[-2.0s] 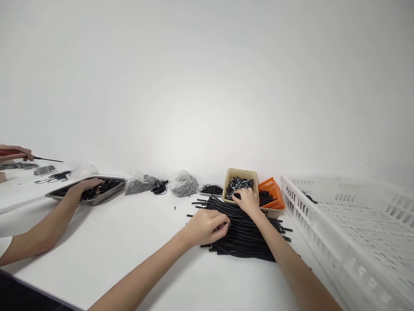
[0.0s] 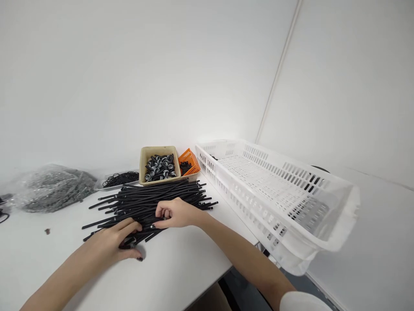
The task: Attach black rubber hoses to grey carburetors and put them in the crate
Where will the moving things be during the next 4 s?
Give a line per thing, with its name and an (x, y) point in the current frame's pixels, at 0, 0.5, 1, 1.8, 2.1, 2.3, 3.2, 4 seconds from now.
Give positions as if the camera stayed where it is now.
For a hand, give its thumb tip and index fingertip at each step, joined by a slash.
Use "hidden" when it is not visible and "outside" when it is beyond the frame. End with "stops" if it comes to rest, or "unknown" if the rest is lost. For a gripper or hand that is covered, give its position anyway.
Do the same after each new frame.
grey carburetor with short black hose: (129, 242) (127, 237) (135, 226) (142, 239) (143, 241) (143, 242) (149, 238) (150, 240)
grey carburetor with short black hose: hidden (152, 228) (154, 223) (164, 237) stops
left hand: (142, 246)/(137, 235) (137, 222)/(138, 231) (143, 222)/(145, 219) (155, 243)/(155, 233) (155, 246)/(156, 233) (155, 247)/(156, 233) (153, 244)/(155, 232) (137, 201)/(139, 197)
right hand: (154, 229)/(160, 220) (154, 228)/(158, 224) (151, 226)/(156, 224) (158, 241)/(157, 236) (160, 240)/(156, 237) (161, 240)/(156, 237) (164, 239)/(159, 235) (169, 200)/(171, 207)

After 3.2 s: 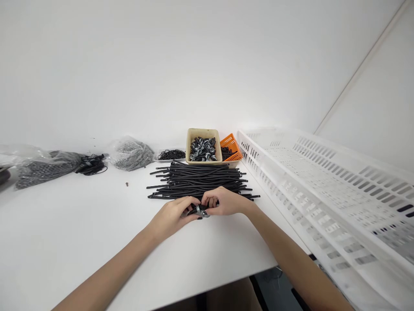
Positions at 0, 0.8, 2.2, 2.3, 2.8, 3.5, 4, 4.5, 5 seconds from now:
grey carburetor with short black hose: hidden (180, 175) (175, 183) (176, 182) (173, 185) (173, 186) (174, 185) (173, 185) (177, 188)
grey carburetor with short black hose: hidden hidden hidden hidden hidden (211, 154) (208, 155) (179, 180) (171, 181)
left hand: (198, 215)/(199, 206) (188, 175)/(188, 172) (175, 180)/(175, 181) (178, 182)/(176, 184) (173, 185)/(170, 174) (174, 188)/(178, 181) (177, 186)/(173, 175) (175, 183)/(176, 177) (174, 181)/(176, 180)
right hand: (208, 214)/(203, 210) (214, 181)/(215, 188) (216, 176)/(213, 178) (217, 175)/(214, 176) (206, 157)/(205, 153) (209, 153)/(207, 152) (203, 159)/(205, 151) (184, 186)/(176, 175) (206, 159)/(201, 155)

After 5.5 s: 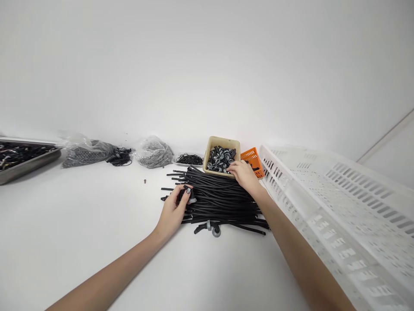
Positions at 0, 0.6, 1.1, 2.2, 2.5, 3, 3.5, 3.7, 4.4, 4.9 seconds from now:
grey carburetor with short black hose: (190, 199) (192, 202) (187, 218) (206, 214) (209, 223) (205, 232) (201, 236) (197, 234) (181, 218) (159, 193)
grey carburetor with short black hose: hidden (226, 161) (214, 216) (222, 220) (225, 221) (222, 227) (218, 234) (214, 230) (203, 231) (173, 198)
left hand: (190, 190)/(193, 189) (192, 193)/(195, 193) (202, 218)/(201, 215) (204, 220)/(204, 209) (207, 226)/(206, 220) (209, 237)/(205, 236) (207, 241)/(204, 239) (202, 236)/(206, 228) (177, 221)/(183, 216) (153, 197)/(151, 193)
right hand: (231, 170)/(226, 172) (223, 159)/(223, 162) (207, 217)/(206, 212) (217, 220)/(225, 215) (219, 231)/(225, 218) (214, 243)/(220, 225) (208, 251)/(216, 228) (203, 245)/(212, 225) (188, 243)/(198, 228) (178, 206)/(178, 200)

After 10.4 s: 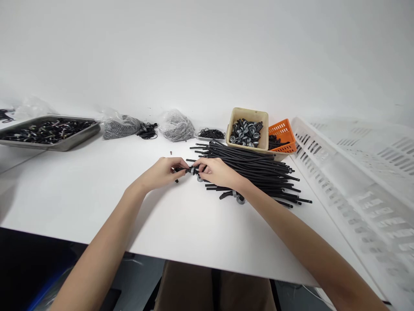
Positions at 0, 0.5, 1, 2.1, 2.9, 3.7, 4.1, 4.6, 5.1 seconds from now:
left hand: (188, 171)/(190, 171) (188, 171)/(188, 170) (187, 171)/(185, 169) (191, 171)/(186, 173) (195, 174)/(185, 166) (187, 182)/(181, 174) (184, 178)/(177, 176) stops

